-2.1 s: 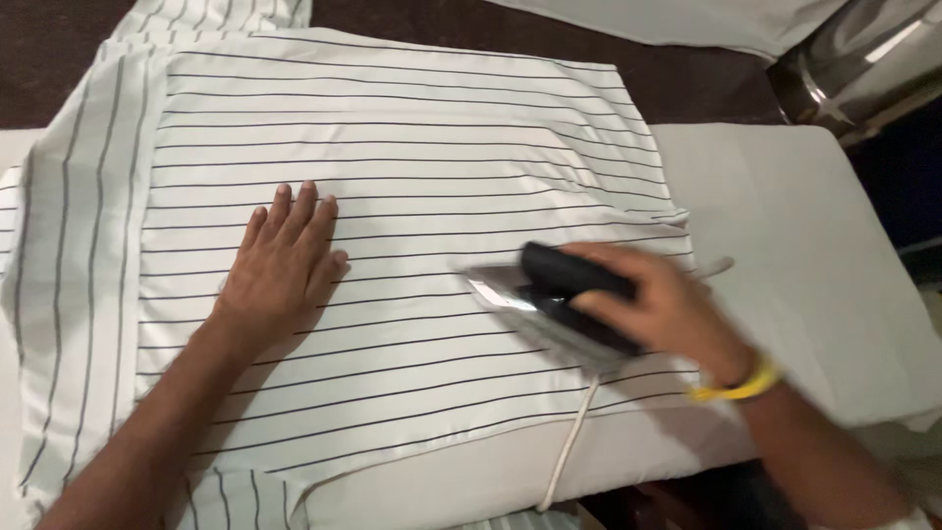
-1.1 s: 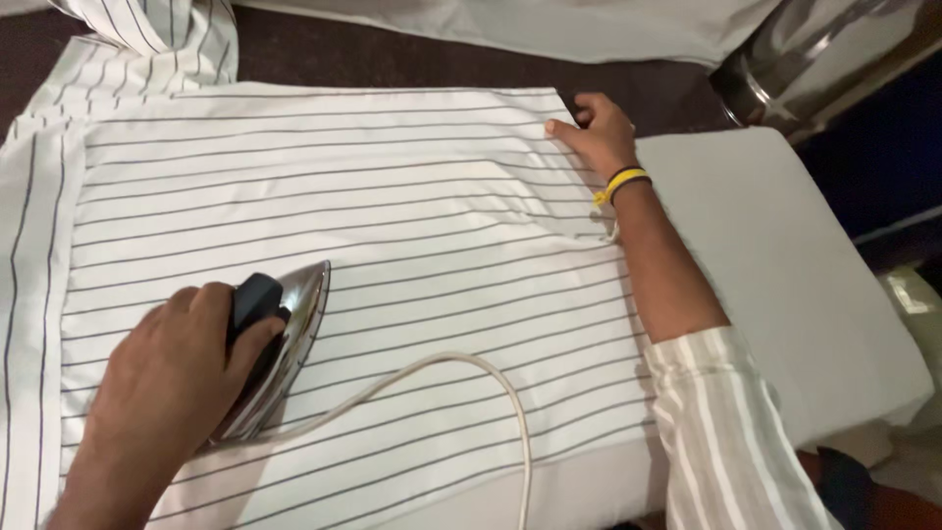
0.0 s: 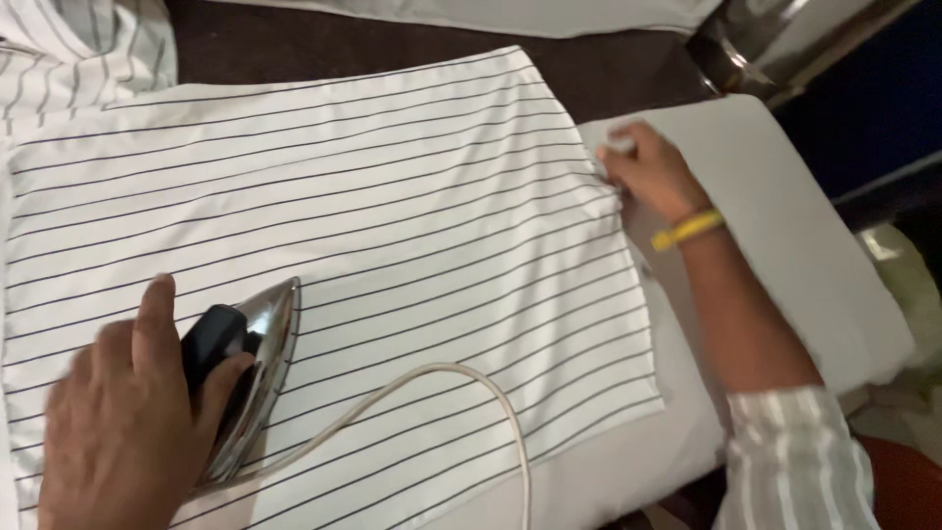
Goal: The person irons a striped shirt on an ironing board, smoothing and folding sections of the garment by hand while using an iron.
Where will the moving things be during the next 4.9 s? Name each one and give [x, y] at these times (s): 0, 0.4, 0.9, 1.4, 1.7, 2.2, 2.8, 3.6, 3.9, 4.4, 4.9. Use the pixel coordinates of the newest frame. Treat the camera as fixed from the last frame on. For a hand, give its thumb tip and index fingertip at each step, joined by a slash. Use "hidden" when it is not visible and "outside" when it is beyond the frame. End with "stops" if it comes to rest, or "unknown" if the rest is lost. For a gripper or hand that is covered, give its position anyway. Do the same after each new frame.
black and chrome corded iron: [224, 386] [229, 346] stops
white shirt with dark stripes: [316, 265] [337, 272] [341, 264] [332, 243] [334, 237] [336, 234] [360, 221] [360, 221] [366, 222] [360, 222] [377, 220]
left hand: [245, 358]/[156, 291] [489, 381]/[476, 330] [511, 258]/[509, 244] [598, 185]/[625, 180] [589, 174]/[603, 169] [597, 171]/[610, 164] [594, 184]/[600, 178] [628, 190]/[601, 183] [603, 198]/[584, 183] [567, 183]/[572, 184] [633, 182]/[643, 186]
right hand: [599, 155]/[612, 142] [620, 230]/[630, 214] [554, 276]/[549, 269] [605, 221]/[629, 189] [604, 219]/[632, 187] [612, 200]/[637, 182] [651, 368]/[640, 324] [666, 353]/[669, 332] [633, 350]/[642, 297] [644, 360]/[657, 360] [647, 382]/[665, 354]

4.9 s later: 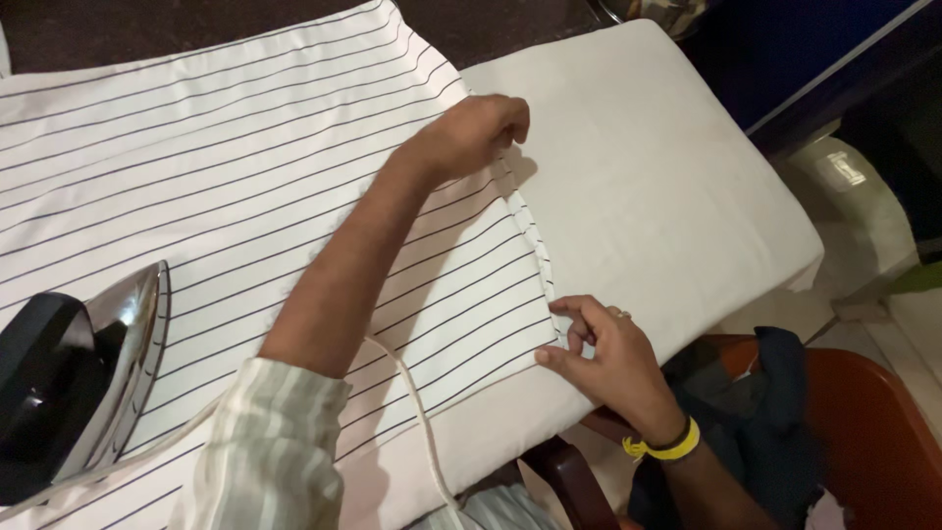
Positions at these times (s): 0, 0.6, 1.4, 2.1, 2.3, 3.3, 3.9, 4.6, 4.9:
white shirt with dark stripes: [213, 236] [210, 237] [220, 226] [201, 258] stops
left hand: [499, 137]/[511, 140] [477, 218]/[521, 213] [475, 138]/[500, 127] [443, 167]/[427, 130] [443, 170]/[419, 119] [392, 173]/[387, 132] [405, 174]/[402, 129] [562, 381]/[586, 331] [104, 400]/outside
right hand: [537, 354]/[556, 319] [497, 294]/[514, 244] [538, 306]/[533, 273] [470, 392]/[453, 326] [549, 301]/[555, 255] [430, 112]/[432, 80] [458, 308]/[464, 248] [578, 300]/[564, 271] [456, 370]/[430, 321]

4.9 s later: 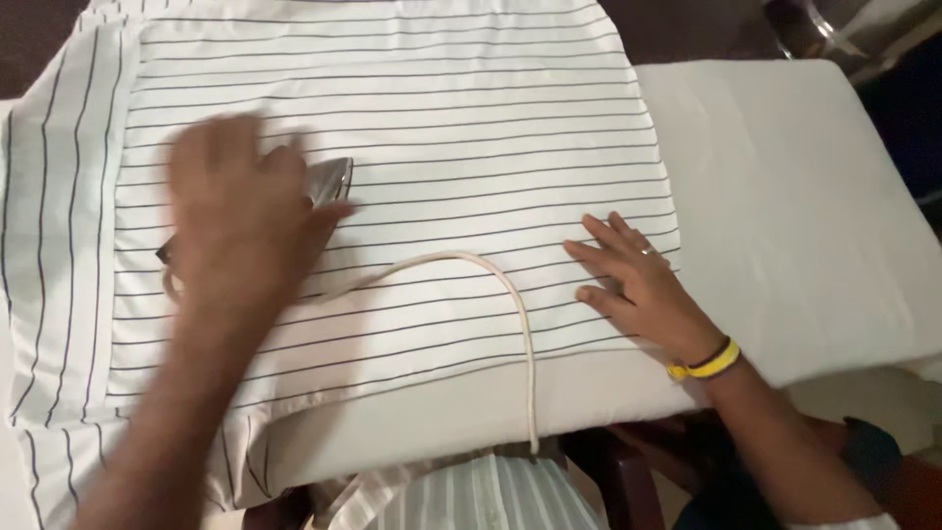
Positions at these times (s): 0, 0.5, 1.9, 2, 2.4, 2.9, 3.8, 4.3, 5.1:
black and chrome corded iron: [272, 221] [408, 160] [650, 140] [665, 143] [668, 150] [636, 143] [512, 199] [397, 188] [645, 175]
left hand: [344, 209]/[291, 152] [456, 140]/[411, 125] [697, 125]/[656, 106] [717, 131]/[679, 111] [657, 60]/[658, 33] [455, 192]/[447, 141] [339, 192]/[304, 130] [296, 184]/[264, 133] [198, 145]/[150, 102]
right hand: [575, 293]/[565, 246] [581, 289]/[577, 243] [593, 293]/[584, 248] [595, 293]/[586, 248] [635, 247]/[634, 223] [622, 124]/[691, 76] [546, 205]/[533, 153] [425, 193]/[407, 141] [673, 184]/[687, 135]

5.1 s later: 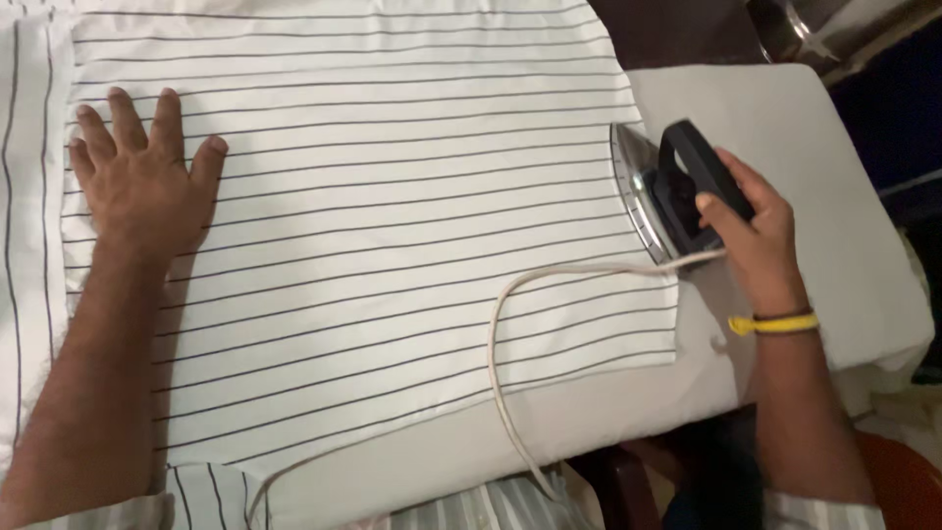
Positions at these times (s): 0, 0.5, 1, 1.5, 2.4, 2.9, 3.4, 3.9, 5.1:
black and chrome corded iron: [674, 191] [559, 132] [336, 93] [228, 119] [84, 75] [431, 91] [146, 167] [208, 249] [72, 438]
left hand: [222, 144]/[166, 95] [164, 147]/[100, 100] [123, 149]/[43, 103] [116, 173]/[68, 119] [94, 177]/outside [98, 166]/[56, 117] [2, 240]/outside outside outside
right hand: [701, 201]/[715, 155] [586, 137]/[583, 93] [361, 82]/[341, 38] [254, 99]/[218, 57] [94, 76]/[69, 17] [454, 83]/[435, 38] [163, 158]/[119, 105] [229, 240]/[184, 197] [107, 438]/[41, 385]

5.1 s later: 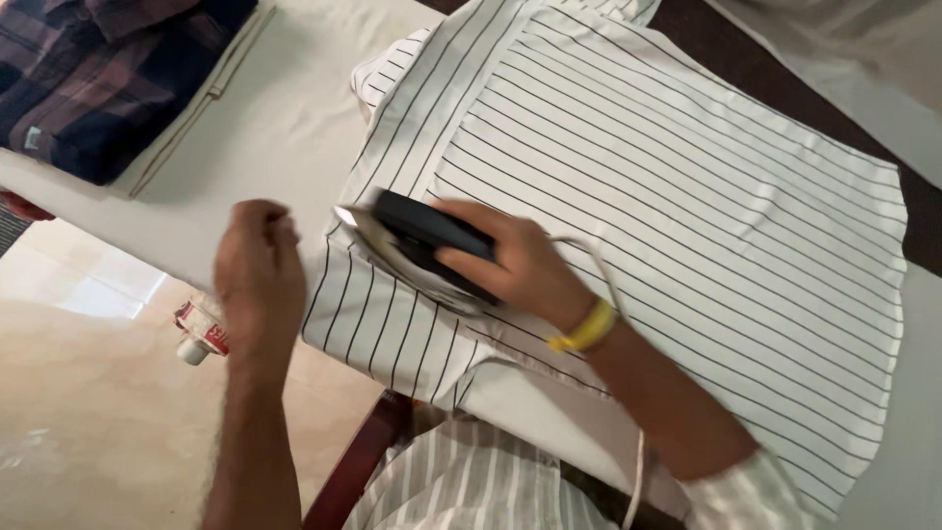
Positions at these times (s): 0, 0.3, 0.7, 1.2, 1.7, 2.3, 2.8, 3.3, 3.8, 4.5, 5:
black and chrome corded iron: [422, 250] [598, 373] [512, 235] [712, 332] [622, 250] [627, 191] [706, 247] [825, 285] [880, 304] outside outside
left hand: [293, 219]/[287, 216] [452, 246]/[442, 192] [412, 223]/[398, 172] [403, 226]/[384, 169] [500, 207]/[508, 152] [558, 191]/[560, 141] [576, 205]/[561, 144] [692, 259]/[704, 211] [722, 275]/[736, 229] [850, 384]/[869, 333] [848, 376]/[874, 326]
right hand: [447, 265]/[437, 210] [637, 401]/[627, 343] [540, 251]/[541, 198] [745, 352]/[751, 304] [646, 264]/[648, 215] [638, 203]/[667, 152] [721, 255]/[756, 211] [842, 286]/[885, 252] [895, 313]/[939, 288] outside outside

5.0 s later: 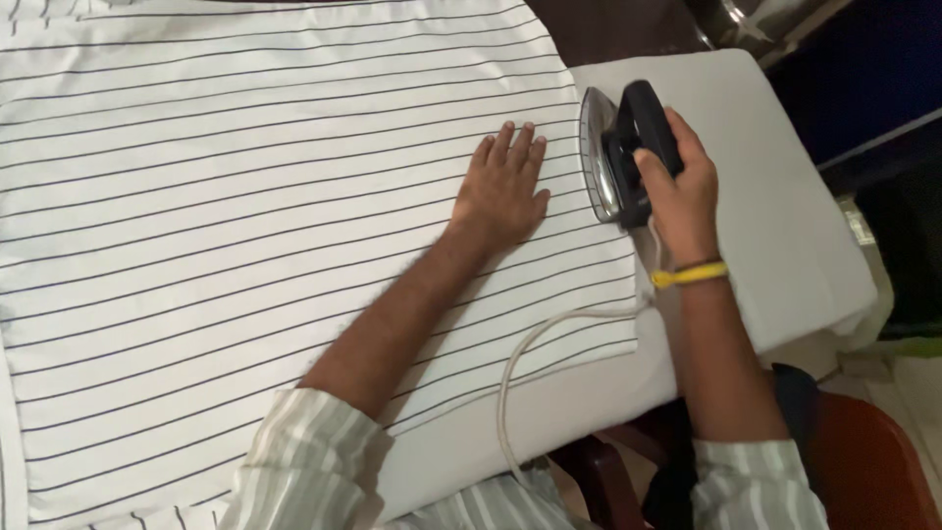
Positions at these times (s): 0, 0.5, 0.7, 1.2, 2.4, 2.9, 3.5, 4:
black and chrome corded iron: [626, 155] [626, 226] [530, 201] [521, 213] [624, 266] [171, 431] [460, 362] [28, 434]
white shirt with dark stripes: [287, 221] [287, 221] [287, 221] [287, 221] [287, 221] [285, 244] [267, 248] [264, 247]
left hand: [548, 192]/[539, 135] [330, 276]/[313, 203] [172, 283]/[110, 219] [115, 302]/[46, 244] outside outside outside outside
right hand: [639, 156]/[663, 112] [667, 232]/[662, 193] [566, 205]/[555, 163] [559, 217]/[546, 176] [666, 274]/[661, 231] [230, 435]/[185, 380] [508, 379]/[484, 328] [77, 436]/[26, 373]

